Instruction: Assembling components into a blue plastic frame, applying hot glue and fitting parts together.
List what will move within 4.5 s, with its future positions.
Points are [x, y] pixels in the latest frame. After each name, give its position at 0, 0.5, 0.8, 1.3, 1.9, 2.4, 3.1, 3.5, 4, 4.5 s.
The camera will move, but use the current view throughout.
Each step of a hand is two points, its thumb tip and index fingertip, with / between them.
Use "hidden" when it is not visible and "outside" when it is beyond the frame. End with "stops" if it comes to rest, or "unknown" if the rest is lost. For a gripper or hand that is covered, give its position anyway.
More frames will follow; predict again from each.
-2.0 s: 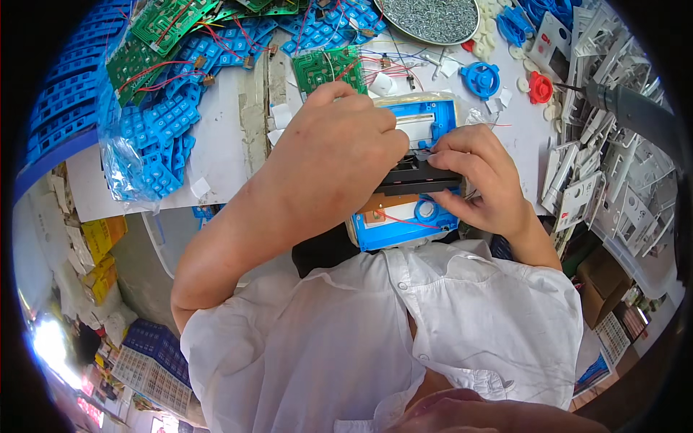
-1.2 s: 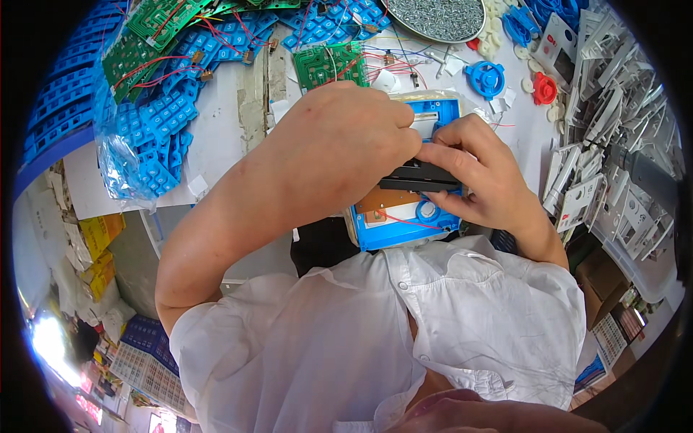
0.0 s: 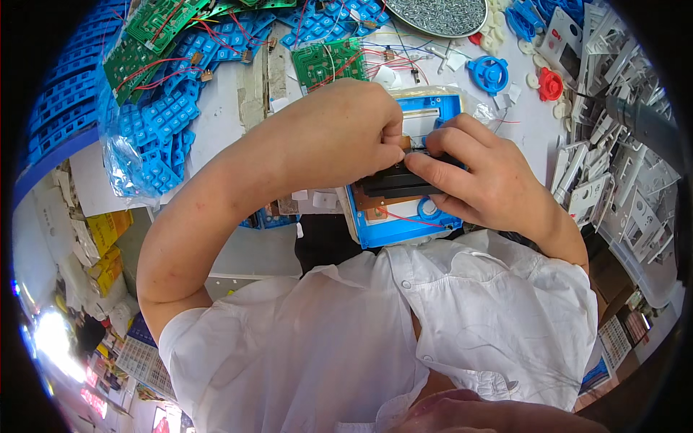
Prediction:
gray electric screwdriver: [650, 126] [650, 126] [650, 126] [650, 126] [650, 126] [650, 126] [660, 127] [653, 148] [615, 321] [613, 316]
left hand: [385, 150]/[376, 148] [384, 159]/[377, 158] [387, 153]/[379, 159] [395, 154]/[385, 156] [387, 158]/[381, 160] [391, 142]/[381, 143] [426, 2]/outside [456, 20]/[439, 20] [411, 196]/[425, 185] [407, 203]/[410, 172]
right hand: [443, 191]/[413, 159] [446, 198]/[415, 164] [445, 201]/[411, 155] [439, 194]/[417, 148] [437, 189]/[414, 168] [447, 201]/[430, 141] unknown

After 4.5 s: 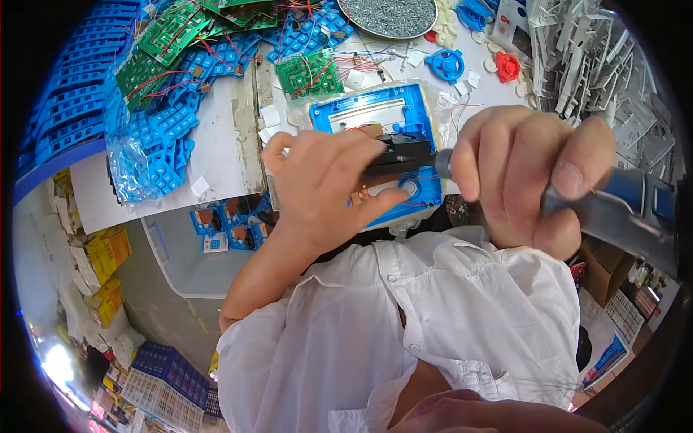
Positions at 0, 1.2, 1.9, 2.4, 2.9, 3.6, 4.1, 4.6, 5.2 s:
black plastic roller module: [396, 155] [375, 167] [372, 116] [378, 118] [374, 105] stops
gray electric screwdriver: [590, 202] [514, 185] [612, 85] [612, 85] [612, 85] [612, 85] [612, 85] [582, 60] [553, 41]
left hand: [386, 182]/[382, 149] [381, 181]/[368, 155] [360, 132]/[340, 114] [361, 182]/[346, 139] [366, 174]/[354, 120] [360, 168]/[351, 120] [311, 149]/[301, 112] [365, 174]/[365, 163] [380, 13]/[371, 10]
right hand: [561, 267]/[568, 182] [359, 196]/[376, 154] [456, 166]/[509, 129] [408, 138]/[379, 91] [397, 116]/[379, 81] [397, 121]/[376, 97] unknown

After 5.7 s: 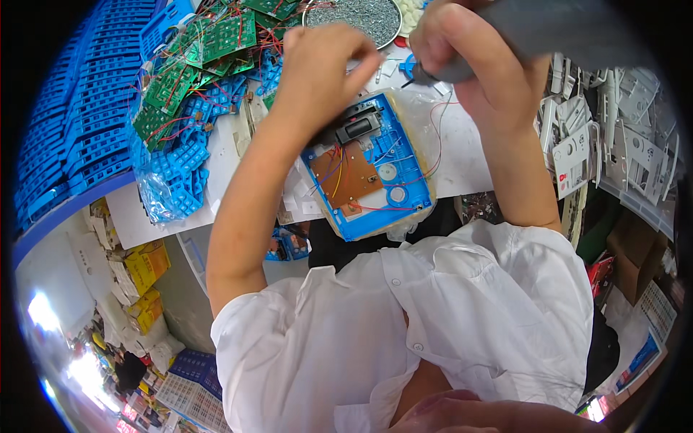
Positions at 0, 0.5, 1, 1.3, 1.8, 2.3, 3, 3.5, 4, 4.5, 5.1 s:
blue plastic frame with brown circuit board: [367, 166] [367, 166] [367, 166] [367, 166] [368, 173] [271, 272] hidden hidden hidden hidden hidden
black plastic roller module: [351, 127] [351, 127] [361, 123] [361, 123] [364, 125] [248, 266] hidden hidden hidden hidden hidden
gray electric screwdriver: [541, 32] [540, 83] [513, 46] [494, 35] [488, 3] [610, 35] stops
blue plastic wheel knob: hidden hidden hidden hidden hidden hidden outside [391, 168] stops
left hand: [371, 58]/[365, 53] [369, 131]/[363, 127] [369, 136]/[354, 120] [370, 138]/[354, 123] [364, 148]/[349, 121] [254, 269]/[246, 257] [265, 237]/[265, 237] [298, 228]/[291, 205] [378, 217]/[386, 186] [321, 168]/[325, 131] [162, 31]/[156, 42]
right hand: [435, 21]/outside [422, 95]/[443, 43] [370, 64]/[394, 32] [351, 75]/[359, 62] [385, 38]/outside [532, 135]/[572, 103] outside [396, 160]/[390, 153] [480, 153]/[482, 121] [568, 169]/[579, 142] [563, 210]/[577, 180]

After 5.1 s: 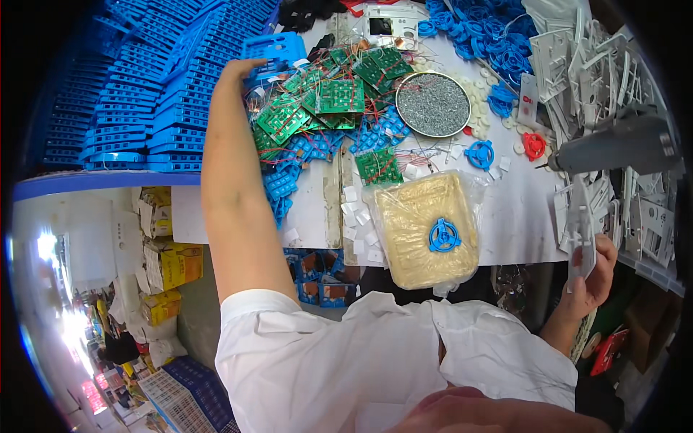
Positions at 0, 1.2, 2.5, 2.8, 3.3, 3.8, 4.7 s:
white printed faceplate: [580, 229] [392, 205] [406, 230] [405, 228] [395, 236] [390, 235] [372, 218]
blue plastic frame with keypad holes: [273, 50] [385, 163] [393, 191] [397, 193] [395, 222] [394, 221] [389, 210]
left hand: [267, 59]/[258, 67] [413, 242]/[362, 200] [388, 270]/[357, 222] [383, 272]/[366, 224] [372, 258]/[340, 220] [359, 250]/[355, 227] [323, 213]/[338, 198]
right hand: [577, 276]/[591, 250] [488, 239]/[455, 181] [447, 214]/[445, 208] [445, 213]/[444, 210] [438, 225]/[430, 191] [438, 240]/[434, 206] [437, 279]/[418, 224]

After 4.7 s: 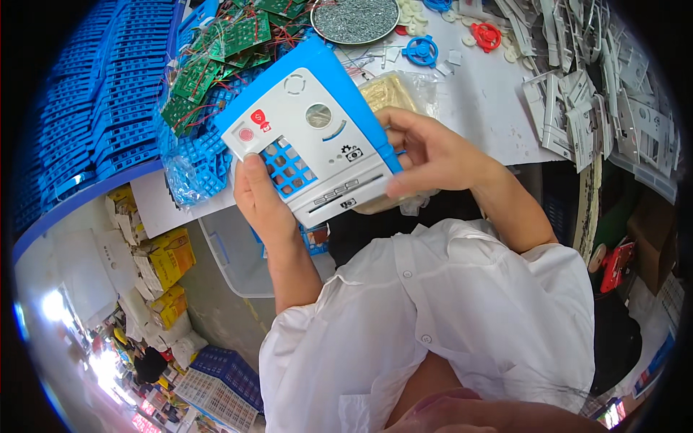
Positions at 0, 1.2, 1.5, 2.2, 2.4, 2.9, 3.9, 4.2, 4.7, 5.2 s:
white printed faceplate: [309, 147] [313, 155] [306, 149] [357, 142] [373, 141] [358, 100] [356, 111] stops
blue plastic frame with keypad holes: [316, 132] [329, 131] [326, 126] [290, 151] [352, 182] [373, 128] [372, 138] stops
left hand: [248, 157]/[265, 137] [349, 215]/[252, 146] [358, 206]/[273, 133] [275, 196]/[232, 134] [232, 198]/[278, 135] [351, 188]/[313, 150] [371, 179]/[369, 152] [374, 176]/[370, 151] [381, 142]/[376, 138] [382, 165]/[381, 150]
right hand: [391, 197]/[356, 139] [371, 221]/[347, 170] [361, 221]/[352, 171] [388, 198]/[369, 176] [433, 144]/[415, 144] [420, 145]/[409, 86] [430, 100]/[418, 83] [417, 32]/[431, 27] [392, 127]/[380, 112] [408, 145]/[416, 144]

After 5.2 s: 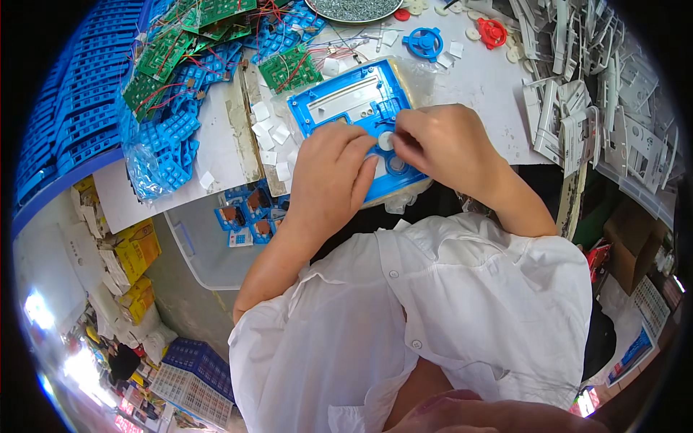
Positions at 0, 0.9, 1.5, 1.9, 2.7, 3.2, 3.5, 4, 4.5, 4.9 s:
gray electric screwdriver: [591, 41] [591, 41] [591, 41] [591, 53] [583, 106] [575, 147] [565, 131] [550, 131] [521, 115] [505, 130]
left hand: [369, 159]/[370, 142] [371, 170]/[385, 146] [364, 149]/[381, 130] outside [403, 142]/[413, 129] [402, 170]/[406, 156] [390, 196]/[387, 157] [390, 197]/[387, 150] [391, 194]/[385, 149] [393, 190]/[387, 156]
right hand: [399, 138]/[407, 137] [410, 164]/[398, 141] [489, 127]/[488, 98] unknown

